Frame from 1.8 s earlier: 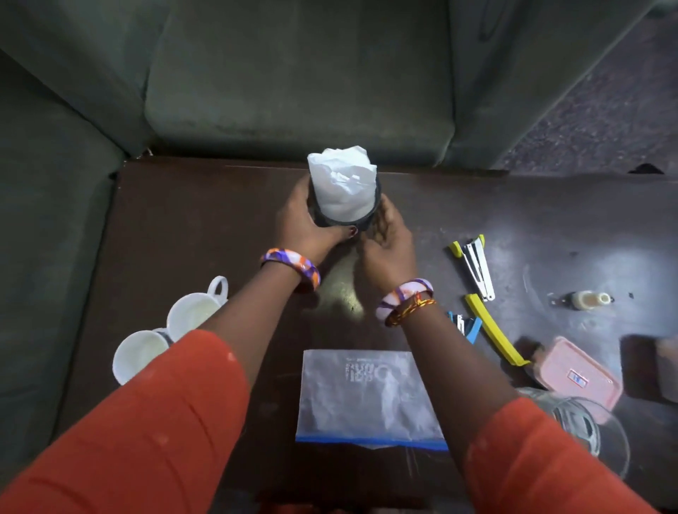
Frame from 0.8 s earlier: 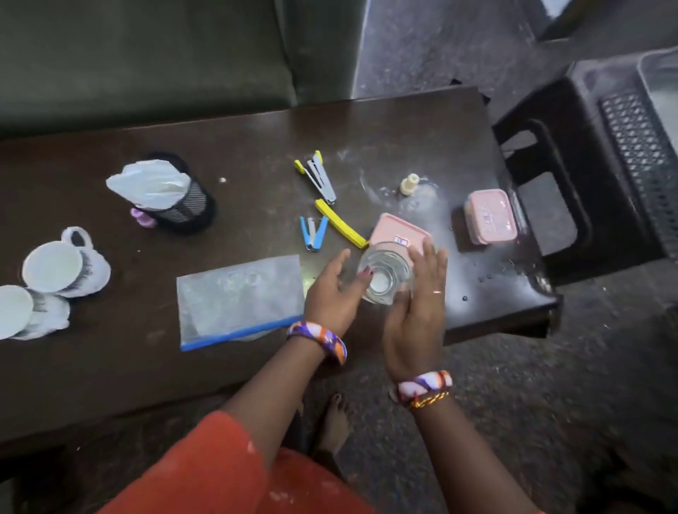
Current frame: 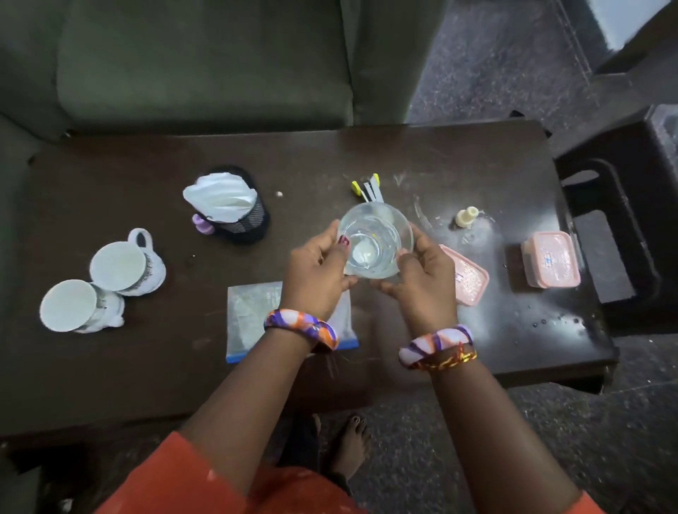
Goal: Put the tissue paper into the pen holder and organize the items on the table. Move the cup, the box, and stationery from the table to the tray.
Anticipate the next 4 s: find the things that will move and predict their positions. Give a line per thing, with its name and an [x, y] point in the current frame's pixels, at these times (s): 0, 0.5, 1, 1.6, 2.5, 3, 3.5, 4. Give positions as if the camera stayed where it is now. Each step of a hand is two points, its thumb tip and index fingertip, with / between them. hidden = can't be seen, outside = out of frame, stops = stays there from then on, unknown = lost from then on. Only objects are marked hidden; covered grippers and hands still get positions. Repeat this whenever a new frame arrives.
black mesh pen holder with tissue: [229, 205] [229, 205] [247, 205] [263, 226] stops
clear drinking glass: [373, 241] [313, 206] [313, 212] [325, 223] stops
white cup: [79, 307] [79, 307] [79, 307] [79, 307] [79, 307] [98, 364] [529, 341] outside
white cup: [127, 267] [127, 267] [127, 267] [127, 267] [127, 267] [140, 317] [673, 330] outside
left hand: [344, 240]/[340, 219] [264, 243]/[207, 223] [269, 230]/[222, 187] [282, 257]/[222, 208] [102, 341]/[55, 267] [97, 386]/[100, 333] [554, 375]/[558, 298] outside
right hand: [399, 253]/[382, 220] [338, 203]/[323, 190] [332, 210]/[321, 194] [347, 221]/[341, 204] [135, 276]/[70, 246] [93, 352]/[114, 276] outside outside

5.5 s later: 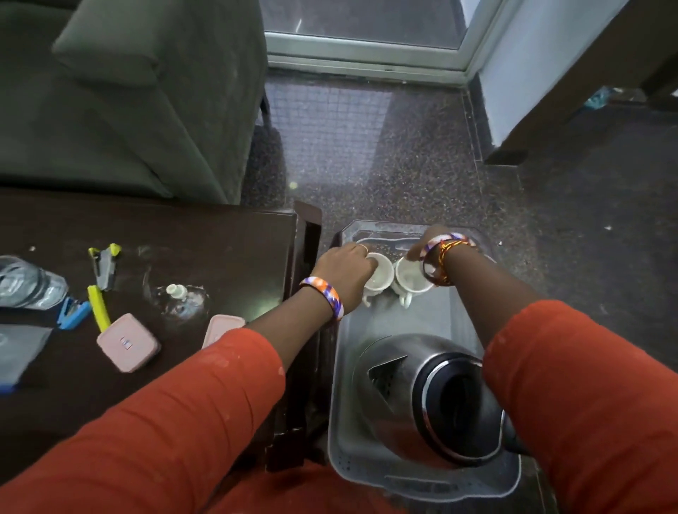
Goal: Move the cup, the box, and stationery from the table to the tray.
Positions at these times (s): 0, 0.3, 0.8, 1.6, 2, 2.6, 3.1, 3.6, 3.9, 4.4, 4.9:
pink lidded box: [128, 342] [128, 342] [128, 342] hidden hidden hidden [484, 293] [454, 305] hidden hidden hidden
pink lidded box: [222, 329] [222, 329] [222, 329] [119, 331] [127, 344] [350, 189] [494, 268] [464, 281] [468, 291] [471, 279] [471, 279]
left hand: [363, 280]/[370, 256] [262, 278]/[271, 261] [59, 359]/[62, 349] [92, 324]/[99, 332] [98, 340]/[98, 339] [307, 188]/[296, 176] [475, 271]/[482, 272] [450, 290]/[448, 289] [446, 307]/[459, 302] [443, 310]/[451, 295] [447, 297]/[456, 303]
right hand: [409, 253]/[418, 247] [326, 223]/[332, 218] [106, 316]/[136, 295] [95, 351]/[131, 310] [119, 351]/[150, 333] [313, 200]/[368, 174] [500, 270]/[512, 267] [477, 282]/[477, 293] [467, 299]/[468, 307] [464, 307]/[459, 298] [460, 304]/[452, 301]

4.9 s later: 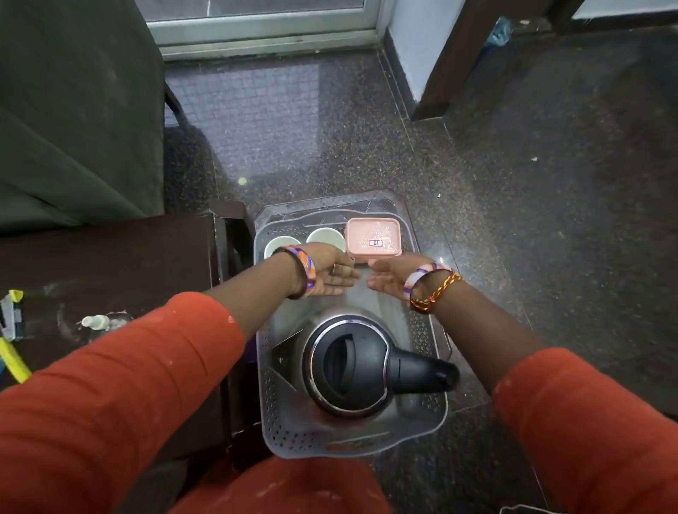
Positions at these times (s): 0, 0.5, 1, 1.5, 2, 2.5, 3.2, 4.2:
small blue stapler: outside outside outside outside outside outside outside [330, 257]
yellow and silver stapler: [3, 314] [3, 314] [3, 314] [3, 314] [3, 314] [3, 314] [35, 340] [389, 218]
left hand: [351, 264]/[359, 267] [173, 236]/[173, 243] outside outside outside outside outside [322, 271]/[325, 250]
right hand: [367, 267]/[366, 265] [177, 234]/[168, 241] outside outside outside [2, 331]/[17, 286] [39, 359]/[57, 318] [384, 235]/[384, 188]

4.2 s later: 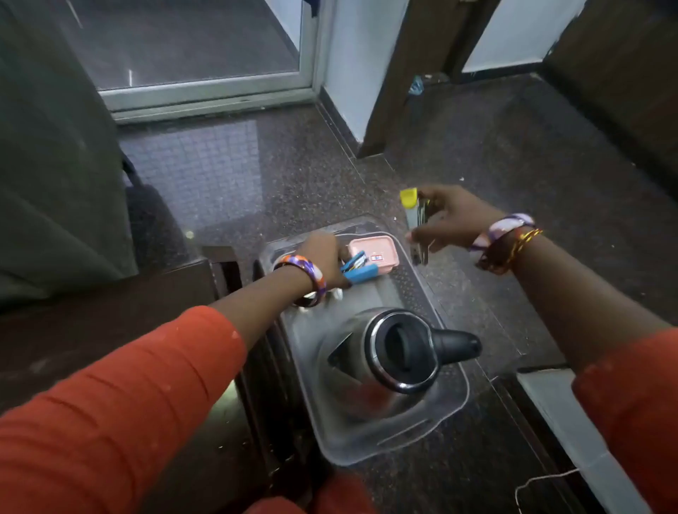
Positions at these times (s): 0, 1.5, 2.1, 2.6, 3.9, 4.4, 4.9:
small blue stapler: [358, 268] [373, 300] stops
yellow and silver stapler: [414, 224] [390, 290] stops
small purple bottle: outside outside outside outside [72, 271] [356, 279] [311, 335]
small cream bottle: [106, 387] [106, 387] [106, 387] hidden [131, 257] [388, 268] [347, 312]
left hand: [353, 281]/[348, 265] [302, 265]/[314, 268] outside outside [77, 277]/[69, 266] [355, 276]/[353, 267] [303, 323]/[304, 324]
right hand: [408, 239]/[398, 205] [329, 264]/[330, 269] [74, 409]/[78, 393] [50, 430]/[52, 430] [99, 271]/[112, 262] [401, 261]/[392, 259] [355, 308]/[344, 308]

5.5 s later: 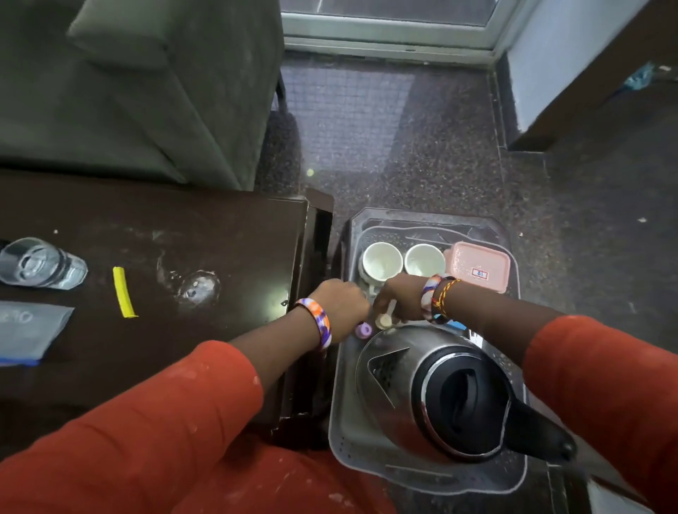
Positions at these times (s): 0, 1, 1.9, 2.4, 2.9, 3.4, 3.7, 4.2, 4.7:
clear zip bag with blue seal: [30, 332] [30, 332] [55, 370] [140, 293] [437, 229] [432, 239] [471, 228] [507, 240] [494, 269]
long yellow clip: [124, 293] [124, 293] [112, 291] [138, 239] [536, 215] [507, 345] [508, 376] stops
left hand: [352, 305]/[355, 306] outside [35, 375]/[28, 372] [101, 303]/[132, 288] [418, 242]/[427, 230] [428, 249]/[430, 238] [463, 238]/[476, 226] [470, 228]/[500, 208] [440, 249]/[472, 256]
right hand: [398, 311]/[373, 313] [69, 318]/[68, 317] [121, 307]/[129, 285] [163, 257]/[164, 233] [532, 242]/[542, 205] [502, 351]/[489, 343] [550, 248]/[534, 263] [537, 245]/[531, 229] [519, 271]/[533, 273]

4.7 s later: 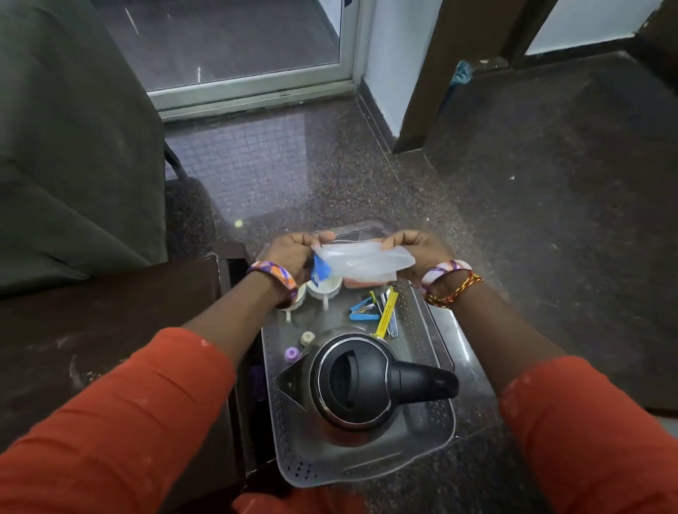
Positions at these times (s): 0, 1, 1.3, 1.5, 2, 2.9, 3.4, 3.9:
clear zip bag with blue seal: [360, 262] [374, 306] [372, 307] [373, 302] [365, 307] [373, 304] [365, 305] [356, 307]
left hand: [318, 260]/[328, 259] [347, 308]/[360, 315] [332, 326]/[332, 323] [317, 333]/[315, 331] [320, 289]/[347, 296] [344, 306]/[361, 309] unknown
right hand: [382, 256]/[381, 255] [387, 311]/[380, 301] [395, 300]/[385, 291] [396, 317]/[384, 314] [393, 292]/[377, 295] [399, 327]/[365, 320] unknown

